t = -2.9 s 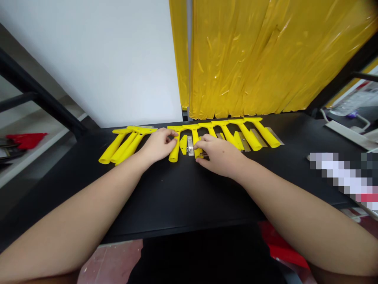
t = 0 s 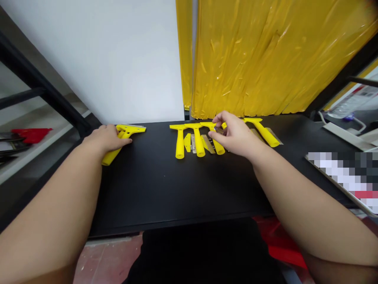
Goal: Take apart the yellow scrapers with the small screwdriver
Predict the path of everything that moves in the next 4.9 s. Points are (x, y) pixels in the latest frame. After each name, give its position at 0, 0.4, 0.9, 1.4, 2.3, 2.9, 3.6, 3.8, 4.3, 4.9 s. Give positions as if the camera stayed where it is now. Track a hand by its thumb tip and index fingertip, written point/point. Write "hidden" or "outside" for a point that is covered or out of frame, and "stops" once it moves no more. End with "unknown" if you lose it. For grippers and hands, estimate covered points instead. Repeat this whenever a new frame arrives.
small screwdriver: (217, 126) (219, 116) (220, 118) (241, 108) (229, 131) (231, 130) (223, 142) (221, 145) (219, 146) (218, 147)
yellow scraper: (119, 143) (120, 141) (137, 132) (185, 168) (201, 175) (202, 168) (203, 174) stops
yellow clamp plate with metal blade: hidden hidden hidden (214, 155) (223, 179) (222, 167) (223, 176) stops
left hand: (135, 141)/(116, 133) (133, 142)/(121, 138) (142, 123)/(138, 125) (194, 163)/(195, 167) (197, 181)/(206, 177) (200, 175)/(203, 171) (201, 178)/(208, 173) stops
right hand: (211, 134)/(213, 125) (218, 120)/(219, 117) (215, 122)/(218, 119) (235, 98)/(243, 98) (225, 128)/(230, 120) (230, 124)/(234, 118) (219, 142)/(225, 133) (217, 145)/(222, 134) (215, 149)/(222, 138) (216, 146)/(221, 139)

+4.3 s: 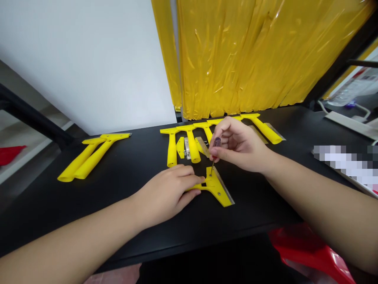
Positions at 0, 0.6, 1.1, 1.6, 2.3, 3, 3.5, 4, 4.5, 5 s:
small screwdriver: (215, 153) (213, 154) (215, 156) (216, 150) (219, 149) (229, 150) (242, 132) (232, 142) (226, 149) (227, 148)
left hand: (200, 190)/(208, 184) (200, 191)/(208, 184) (200, 191)/(206, 185) (199, 191)/(205, 184) (198, 192)/(205, 184) (197, 194)/(201, 187) (197, 195)/(198, 190) (197, 192)/(198, 189) (195, 189)/(196, 187) (195, 189)/(197, 186)
right hand: (209, 158)/(218, 142) (210, 153)/(216, 144) (218, 144)/(214, 146) (215, 130)/(219, 141) (218, 134)/(217, 156) (231, 116)/(221, 141) (264, 88)/(250, 123) (227, 120)/(233, 133) (215, 166)/(211, 158) (219, 168)/(212, 158)

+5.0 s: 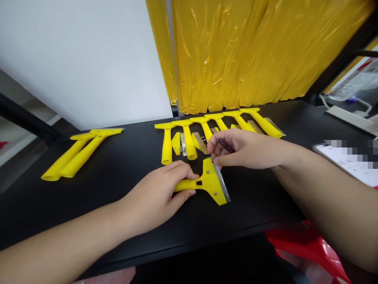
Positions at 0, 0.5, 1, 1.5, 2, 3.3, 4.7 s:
small screwdriver: (225, 145) (221, 148) (233, 155) (248, 163) hidden (225, 166) (222, 166)
yellow clamp plate with metal blade: (221, 182) (222, 182) (224, 186) (222, 183) (220, 181) (222, 194) (222, 194)
right hand: (216, 166)/(209, 155) (215, 165)/(209, 163) (214, 167)/(209, 164) (217, 163)/(213, 159) (223, 112)/(234, 129) (225, 154)/(227, 162) (226, 154)/(230, 163)

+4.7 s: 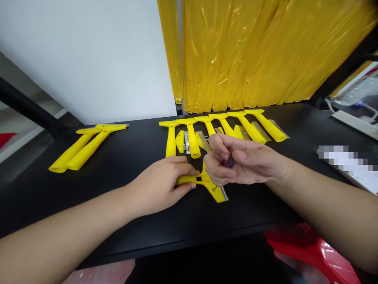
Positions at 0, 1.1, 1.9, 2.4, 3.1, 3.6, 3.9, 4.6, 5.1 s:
small screwdriver: (228, 163) (237, 183) (224, 161) (224, 160) (226, 166) (226, 166) (231, 163) (221, 169) (221, 167)
right hand: (234, 151)/(236, 161) (252, 194)/(242, 185) (227, 132)/(219, 168) (223, 134)/(208, 159) (234, 155)/(229, 164) (227, 146)/(229, 166) (234, 142)/(224, 167) (224, 151)/(223, 169) (225, 153)/(221, 169)

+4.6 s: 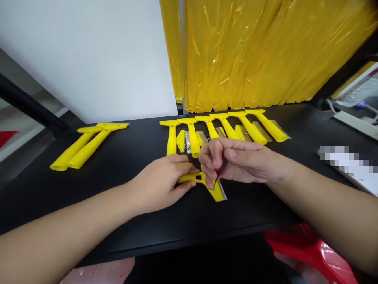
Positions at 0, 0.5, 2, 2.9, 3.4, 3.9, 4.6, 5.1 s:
small screwdriver: (222, 167) (221, 166) (218, 155) (218, 154) (216, 159) (214, 165) (225, 156) (226, 152)
yellow scraper: (193, 177) (193, 178) (194, 177) (194, 175) (194, 176) (196, 179) (192, 171) (186, 166)
yellow clamp plate with metal blade: (222, 189) (223, 192) (221, 192) (214, 187) stops
left hand: (192, 181)/(197, 179) (193, 181)/(197, 178) (192, 180)/(196, 176) (194, 180)/(198, 173) (194, 180)/(197, 173) (194, 182)/(196, 177) (189, 175)/(190, 171) (183, 171)/(181, 167)
right hand: (225, 150)/(223, 168) (225, 152)/(222, 168) (203, 167)/(199, 159) (205, 168)/(204, 167) (207, 163)/(205, 167) (207, 167)/(203, 169) (224, 165)/(222, 168) (218, 163)/(213, 163)

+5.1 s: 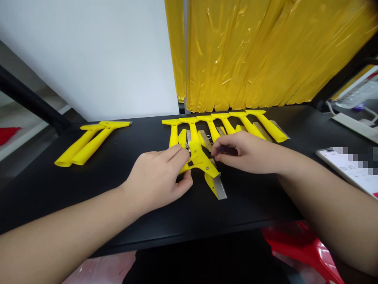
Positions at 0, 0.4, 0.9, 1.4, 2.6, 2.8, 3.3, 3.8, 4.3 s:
small screwdriver: (227, 151) (220, 155) (220, 157) (219, 156) (228, 159) (225, 163) (223, 169) (222, 173) (193, 182)
yellow scraper: (188, 164) (189, 164) (188, 163) (189, 164) (150, 154) (133, 150) (134, 154) stops
yellow clamp plate with metal blade: (216, 185) (216, 185) (216, 185) (216, 185) (216, 185) (217, 183) (214, 184) (215, 185) (173, 202)
left hand: (185, 169)/(183, 165) (187, 168)/(185, 164) (188, 167)/(184, 164) (188, 168)/(184, 165) (159, 137)/(156, 124) (142, 133)/(139, 124) (148, 140)/(140, 135) (153, 145)/(146, 139) (148, 146)/(145, 140)
right hand: (219, 161)/(215, 161) (206, 170)/(206, 156) (206, 173)/(204, 164) (206, 171)/(208, 169) (224, 173)/(221, 170) (222, 183)/(209, 171) (223, 184)/(210, 180) (222, 190)/(213, 184) (190, 200)/(183, 192)

